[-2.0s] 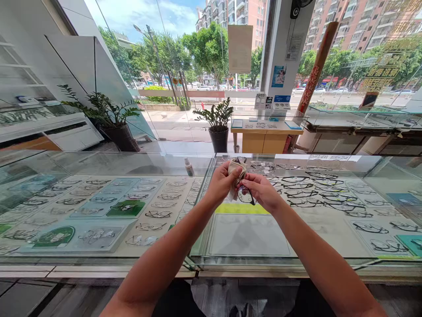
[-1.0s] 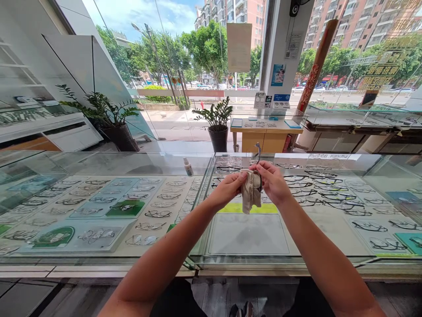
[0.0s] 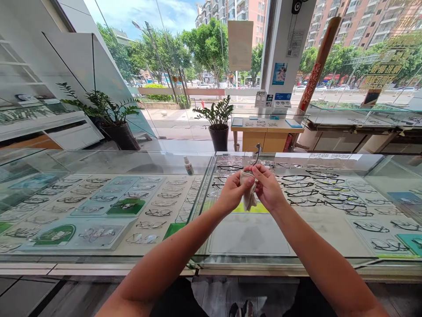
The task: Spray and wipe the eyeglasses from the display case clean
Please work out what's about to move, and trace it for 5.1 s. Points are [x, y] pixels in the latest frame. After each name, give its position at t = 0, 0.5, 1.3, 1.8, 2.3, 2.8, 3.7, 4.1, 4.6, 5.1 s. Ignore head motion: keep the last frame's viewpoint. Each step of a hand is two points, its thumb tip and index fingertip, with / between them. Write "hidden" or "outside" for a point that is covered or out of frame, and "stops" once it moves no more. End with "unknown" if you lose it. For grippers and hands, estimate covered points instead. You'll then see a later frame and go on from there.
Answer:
dark-framed eyeglasses: [254, 174] [254, 175] [254, 176] [252, 176] [252, 177] [251, 177] [257, 168] [270, 163] [243, 172] [260, 170]
beige cleaning cloth: [249, 189] [246, 194] [248, 190] [243, 194] [242, 196] [242, 198] [249, 179] [258, 186] [237, 164] [247, 176]
left hand: [255, 178]/[256, 174] [252, 177]/[258, 175] [255, 184]/[258, 182] [250, 177]/[259, 176] [247, 171]/[255, 173] [248, 171]/[253, 173] [250, 176]/[259, 181] [256, 178]/[265, 183] [233, 161]/[244, 159] [241, 168]/[244, 184]
right hand: [253, 167]/[252, 171] [255, 167]/[256, 171] [255, 167]/[257, 171] [254, 168]/[257, 173] [252, 170]/[254, 175] [250, 171]/[250, 175] [253, 172]/[252, 178] [263, 167]/[263, 173] [245, 178]/[244, 183] [255, 171]/[256, 178]

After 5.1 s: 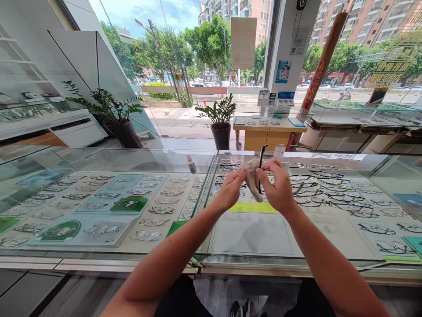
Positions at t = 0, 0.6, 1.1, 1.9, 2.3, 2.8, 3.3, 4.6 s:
dark-framed eyeglasses: [265, 169] [276, 165] [264, 173] [259, 133] [248, 116] [251, 121] [251, 122] [250, 117]
beige cleaning cloth: [252, 175] [251, 220] [248, 216] stops
left hand: [246, 167]/[249, 183] [272, 211]/[265, 214] [261, 188]/[248, 151] [249, 143]/[234, 119] [242, 126]/[223, 109] [244, 130]/[226, 115] [248, 131]/[226, 118] [242, 128]/[223, 108]
right hand: [260, 170]/[261, 177] [277, 163]/[274, 167] [275, 176]/[274, 181] [290, 138]/[283, 130] [263, 129]/[274, 110] [266, 131]/[276, 119] [269, 129]/[274, 117] [265, 130]/[274, 113]

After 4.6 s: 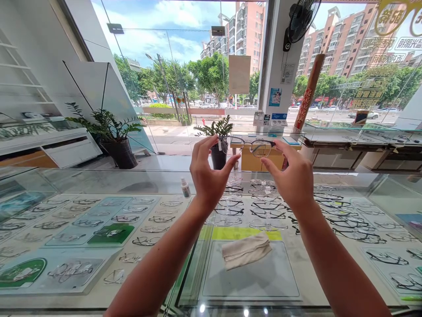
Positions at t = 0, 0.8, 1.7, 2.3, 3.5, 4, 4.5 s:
dark-framed eyeglasses: [246, 145] [244, 147] [248, 149] [247, 150] [247, 150] [248, 156] [256, 165]
left hand: [239, 155]/[220, 138] [239, 156]/[224, 142] [243, 157]/[223, 146] [241, 157]/[222, 145] [240, 159]/[219, 141] [246, 165]/[232, 141] [259, 179]/[254, 152]
right hand: [261, 157]/[269, 141] [261, 158]/[269, 145] [266, 159]/[272, 144] [264, 159]/[270, 145] [275, 148]/[268, 146] [276, 160]/[271, 157] [267, 174]/[266, 175]

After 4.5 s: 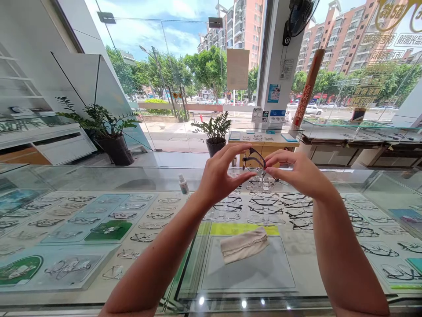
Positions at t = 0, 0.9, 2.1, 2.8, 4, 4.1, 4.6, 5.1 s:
dark-framed eyeglasses: [255, 161] [287, 163] hidden hidden hidden hidden hidden hidden
thin dark-framed eyeglasses with tag: hidden hidden hidden hidden hidden hidden [284, 160] [251, 169]
left hand: [257, 175]/[253, 147] [244, 168]/[242, 154] [231, 164]/[227, 169] [234, 165]/[230, 170] [237, 169]/[234, 174] [238, 171]/[235, 174] [245, 178]/[240, 179] [240, 168]/[245, 166]
right hand: [266, 170]/[265, 171] [287, 164]/[290, 164] unknown

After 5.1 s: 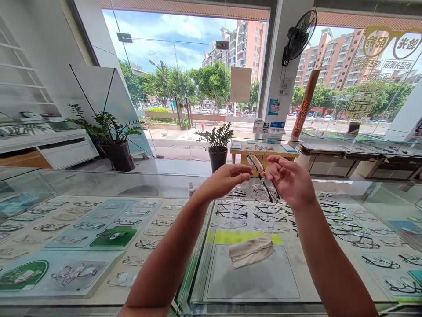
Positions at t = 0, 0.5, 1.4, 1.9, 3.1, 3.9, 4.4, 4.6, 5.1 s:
thin dark-framed eyeglasses with tag: [262, 177] [257, 172] [257, 170] [263, 170] [283, 156] [291, 157] [290, 158] [290, 158] [277, 178]
small spray bottle: [191, 189] [191, 189] [191, 189] [191, 189] [191, 189] [191, 189] [190, 189] [192, 184] [226, 201]
left hand: [251, 176]/[254, 174] [258, 171]/[253, 168] [258, 171]/[251, 170] [243, 162]/[244, 161] [260, 178]/[257, 179] [195, 181]/[166, 170] [196, 192]/[190, 189] [197, 188]/[194, 186] [226, 185]/[230, 204]
right hand: [279, 160]/[269, 160] [274, 167]/[271, 168] [261, 174]/[262, 174] [268, 173]/[271, 177] [288, 155]/[288, 158] [297, 155]/[296, 158] [297, 155]/[297, 158] [297, 155]/[296, 157] [280, 173]/[278, 179]

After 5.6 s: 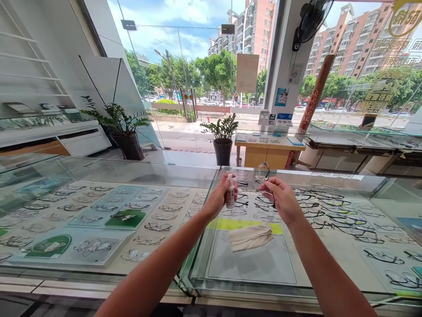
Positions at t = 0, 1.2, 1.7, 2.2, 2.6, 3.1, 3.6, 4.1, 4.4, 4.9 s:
thin dark-framed eyeglasses with tag: [264, 183] [266, 183] [267, 183] [258, 190] [251, 193] [250, 194] [250, 194] [254, 190] [261, 188] [263, 186]
small spray bottle: [230, 192] [239, 191] [237, 190] [227, 188] [232, 195] [232, 196] [233, 194] [239, 198] [197, 170] [190, 178]
left hand: [233, 178]/[235, 178] [239, 187]/[236, 177] [236, 185]/[240, 184] [224, 173]/[228, 192] [235, 182]/[233, 201] [234, 182]/[231, 203] [235, 180]/[232, 201] [242, 188]/[237, 208] [203, 168]/[202, 172] [197, 182]/[192, 177]
right hand: [265, 181]/[267, 185] [266, 181]/[267, 185] [264, 182]/[267, 186] [252, 190]/[255, 194] [246, 195]/[250, 198] [246, 196]/[249, 200] [247, 194]/[251, 198] [256, 186]/[258, 191] [263, 182]/[264, 187] [265, 181]/[266, 185]

